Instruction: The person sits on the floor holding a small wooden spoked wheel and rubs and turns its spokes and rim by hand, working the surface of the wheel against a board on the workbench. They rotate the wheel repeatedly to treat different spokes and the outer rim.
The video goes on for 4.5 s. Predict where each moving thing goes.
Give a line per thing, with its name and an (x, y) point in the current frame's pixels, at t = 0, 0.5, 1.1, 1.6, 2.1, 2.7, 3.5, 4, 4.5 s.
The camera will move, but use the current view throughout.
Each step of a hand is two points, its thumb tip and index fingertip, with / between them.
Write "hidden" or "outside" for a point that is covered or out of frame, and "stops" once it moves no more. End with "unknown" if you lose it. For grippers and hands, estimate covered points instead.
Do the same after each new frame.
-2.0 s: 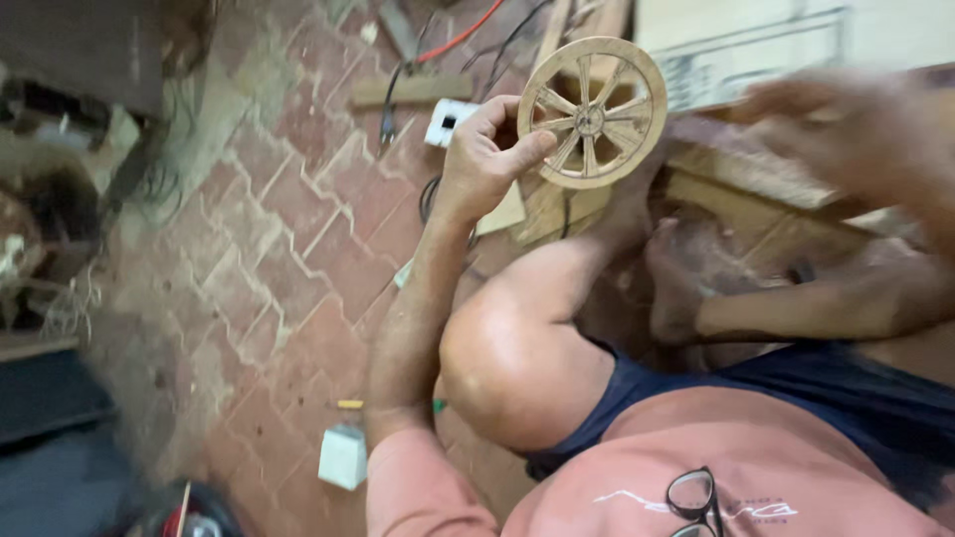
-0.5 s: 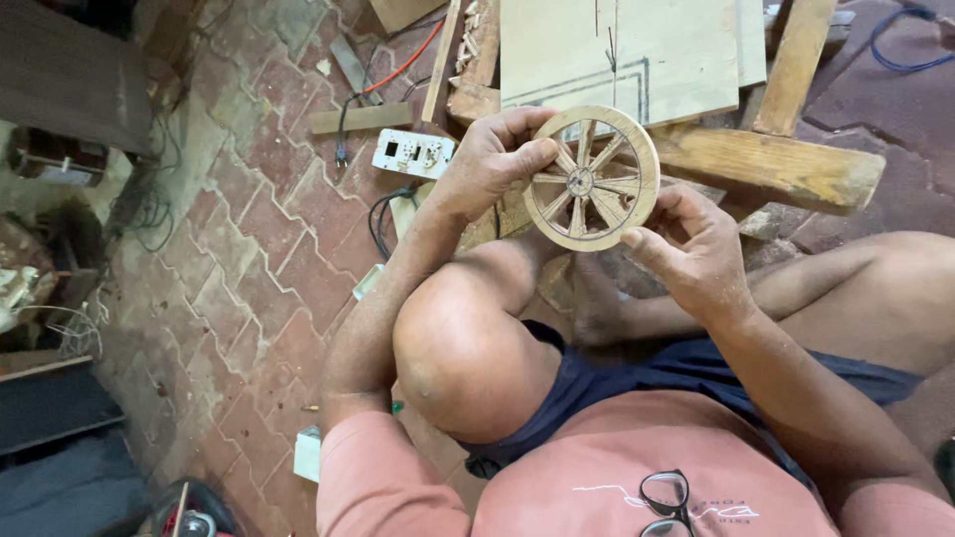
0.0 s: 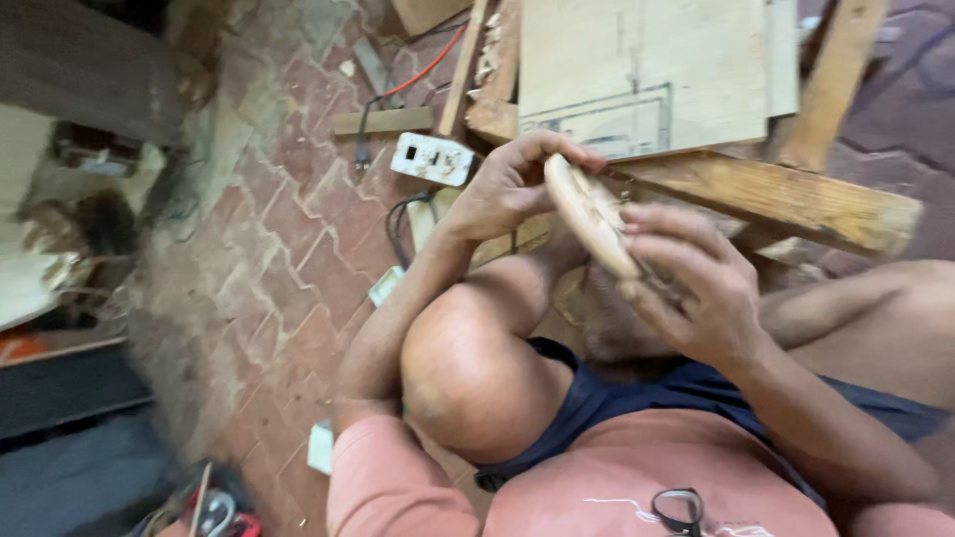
wooden spoked wheel: (592, 218) (578, 226) (568, 230) (562, 239) (569, 236) (642, 197) (610, 191) (610, 116) (607, 120)
left hand: (573, 192)/(586, 158) (561, 207)/(569, 171) (551, 202)/(553, 180) (555, 210)/(559, 188) (560, 196)/(570, 186) (597, 192)/(604, 191) (564, 179)/(570, 144) (576, 101)/(579, 69) (577, 104)/(581, 74)
right hand: (620, 285)/(625, 246) (598, 302)/(568, 280) (604, 291)/(600, 274) (596, 293)/(596, 268) (600, 290)/(603, 264) (685, 257)/(681, 217) (669, 231)/(685, 159) (656, 166)/(673, 80) (647, 174)/(663, 95)

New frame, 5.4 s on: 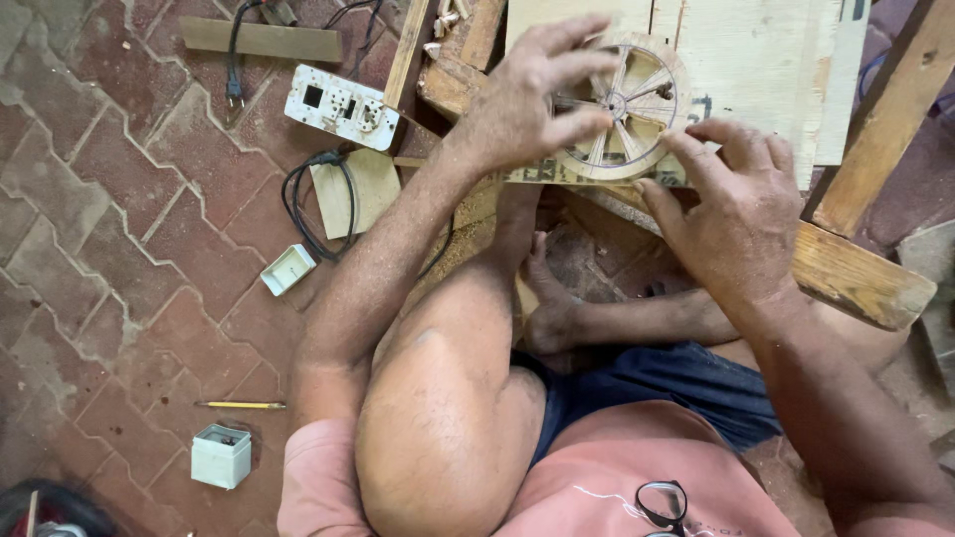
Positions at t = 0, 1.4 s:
wooden spoked wheel: (618, 106) (627, 80)
left hand: (601, 126)/(605, 60) (597, 154)/(646, 58)
right hand: (647, 191)/(670, 147) (586, 190)/(591, 145)

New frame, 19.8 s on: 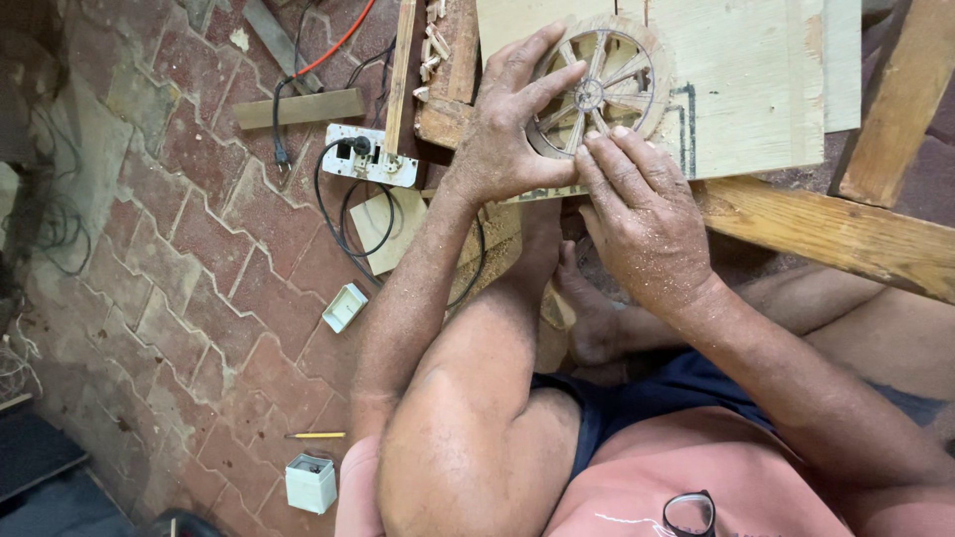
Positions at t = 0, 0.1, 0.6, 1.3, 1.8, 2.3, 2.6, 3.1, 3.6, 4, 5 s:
wooden spoked wheel: (592, 95) (592, 96) (588, 95) (590, 95) (594, 91) (597, 87) (597, 84) (599, 83) (600, 77) stops
left hand: (576, 159)/(582, 67) (574, 160)/(581, 67) (570, 161)/(576, 66) (575, 159)/(578, 67) (569, 154)/(587, 60) (568, 154)/(596, 53) (568, 149)/(596, 49) (563, 145)/(602, 45) (556, 146)/(609, 41) (556, 141)/(611, 36) (560, 138)/(606, 35)
right hand: (591, 206)/(584, 151) (590, 206)/(583, 151) (589, 207)/(580, 152) (592, 207)/(582, 151) (592, 205)/(579, 150) (589, 198)/(575, 147) (589, 198)/(577, 145) (586, 195)/(572, 144) (577, 193)/(558, 139) stops

